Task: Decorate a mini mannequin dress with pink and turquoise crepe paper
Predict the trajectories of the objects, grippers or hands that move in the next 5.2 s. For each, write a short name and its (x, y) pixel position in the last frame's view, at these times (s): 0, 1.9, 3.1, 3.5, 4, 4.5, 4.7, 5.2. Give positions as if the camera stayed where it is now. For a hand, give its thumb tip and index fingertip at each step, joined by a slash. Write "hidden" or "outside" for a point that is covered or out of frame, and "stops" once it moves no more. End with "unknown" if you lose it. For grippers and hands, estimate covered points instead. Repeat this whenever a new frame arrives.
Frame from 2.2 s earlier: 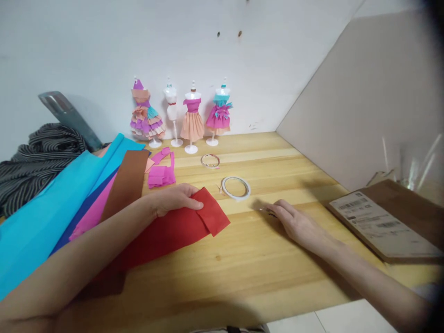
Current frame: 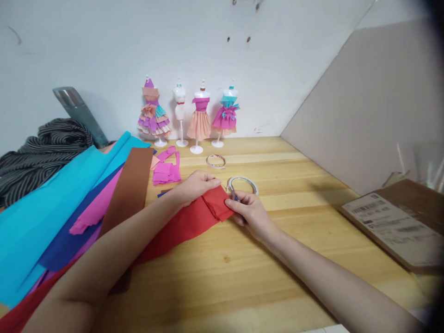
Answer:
red crepe paper strip: (163, 238) hidden (160, 228) (161, 227) (162, 228) (162, 228) (160, 227) (163, 232)
blue-handled thread snips: (234, 196) (240, 215) (240, 209) (242, 207) (241, 207) (241, 208) (245, 203) (245, 202)
right hand: (224, 200)/(230, 207) (234, 199)/(227, 221) (236, 197)/(230, 216) (238, 196)/(233, 216) (239, 197)/(238, 216) (240, 199)/(247, 219) (242, 195)/(244, 215) (227, 212)/(229, 193)

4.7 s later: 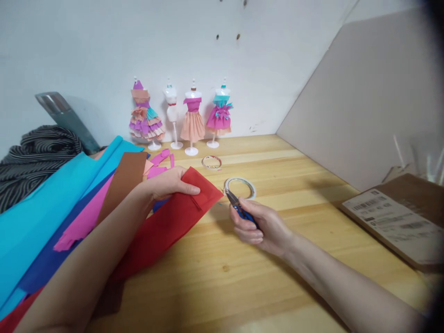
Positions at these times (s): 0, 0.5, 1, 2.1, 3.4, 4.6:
blue-handled thread snips: (240, 209) (241, 207) (237, 206) (236, 204) (232, 203) (233, 205)
left hand: (201, 193)/(202, 190) (211, 194)/(214, 186) (199, 190)/(205, 180) (204, 188)/(208, 179) (199, 186)/(204, 179) (203, 187)/(206, 176)
right hand: (237, 200)/(240, 222) (223, 219)/(224, 198) (235, 208)/(226, 198) (229, 205)/(223, 205) (226, 206)/(227, 207) (226, 205)/(225, 211)

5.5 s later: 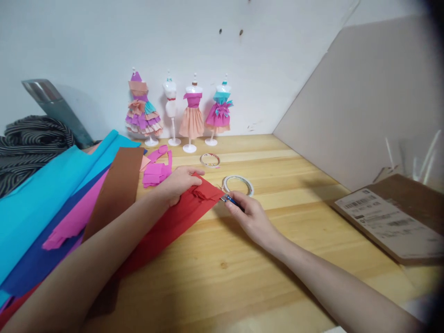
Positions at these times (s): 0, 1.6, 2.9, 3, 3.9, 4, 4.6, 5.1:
red crepe paper strip: (153, 240) (141, 243) (119, 238) (121, 228) (117, 229) (118, 229) (120, 226) (124, 241)
blue-handled thread snips: (233, 201) hidden (241, 169) (241, 167) (229, 189) stops
left hand: (202, 183)/(206, 173) (206, 203)/(203, 206) (205, 175)/(203, 179) (197, 170)/(199, 177) (194, 167)/(202, 181) (194, 167)/(202, 181) (196, 165)/(204, 180) (210, 185)/(216, 200)

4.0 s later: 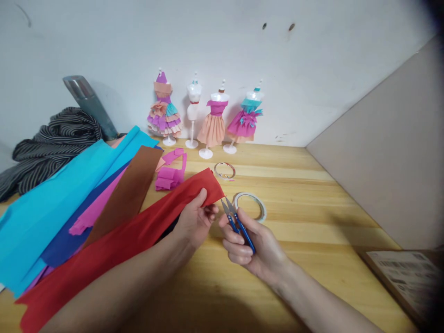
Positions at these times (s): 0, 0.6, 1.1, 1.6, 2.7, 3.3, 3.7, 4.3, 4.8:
red crepe paper strip: (126, 239) (128, 239) (130, 250) (161, 251) stops
blue-handled thread snips: (237, 223) (240, 223) (240, 224) (235, 228) (225, 192) (224, 192) (220, 180) (218, 188) (219, 184)
left hand: (206, 185)/(211, 202) (208, 185)/(213, 201) (218, 206)/(222, 224) (230, 224)/(232, 220) (221, 188)/(216, 200) (219, 186)/(213, 198) (223, 187)/(229, 187) (221, 201)/(230, 204) (221, 198)/(230, 202)
right hand: (238, 209)/(226, 225) (240, 207)/(229, 223) (240, 211)/(226, 227) (236, 210)/(229, 235) (244, 193)/(239, 194) (248, 191)/(240, 193) (253, 177)/(254, 185) (235, 200)/(240, 204) (241, 186)/(247, 193)

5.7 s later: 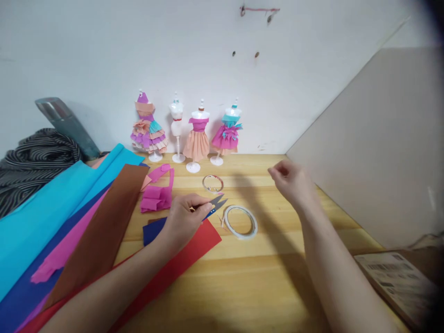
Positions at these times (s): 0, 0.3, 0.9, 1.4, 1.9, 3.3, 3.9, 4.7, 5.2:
red crepe paper strip: (149, 287) (149, 287) (149, 287) (125, 296) (134, 288) (140, 280) (136, 281) (139, 281) (143, 286)
blue-handled thread snips: (210, 208) (209, 209) (225, 206) (221, 230) (232, 216) (227, 233) (228, 225) (227, 232) (229, 233)
left hand: (211, 205)/(215, 212) (213, 206)/(215, 210) (208, 195)/(211, 203) (200, 216)/(195, 213) (202, 224)/(205, 220) (194, 213)/(193, 211) (192, 210)/(192, 208) (196, 215)/(196, 213) (199, 222)/(201, 220)

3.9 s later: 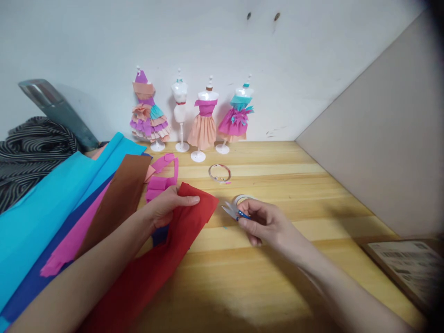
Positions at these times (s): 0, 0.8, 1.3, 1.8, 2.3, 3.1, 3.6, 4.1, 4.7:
red crepe paper strip: (147, 275) (151, 275) (155, 279) (160, 276) (159, 275) (160, 274) (159, 272) (159, 275) (160, 272)
blue-handled thread snips: (242, 216) (241, 224) (243, 225) (248, 228) (248, 227) (248, 228) (249, 229) stops
left hand: (202, 201)/(202, 199) (206, 207)/(206, 204) (211, 214)/(212, 211) (214, 224)/(216, 217) (214, 228)/(212, 224) (215, 230)/(211, 226) (214, 229)/(208, 226) (214, 231)/(211, 228) (213, 226)/(209, 224)
right hand: (235, 218)/(242, 219) (230, 227)/(244, 226) (232, 227)/(246, 226) (238, 217)/(237, 225) (240, 214)/(236, 234) (240, 218)/(241, 239) (242, 220)/(242, 240) (242, 227)/(241, 241) (240, 224)/(243, 238)

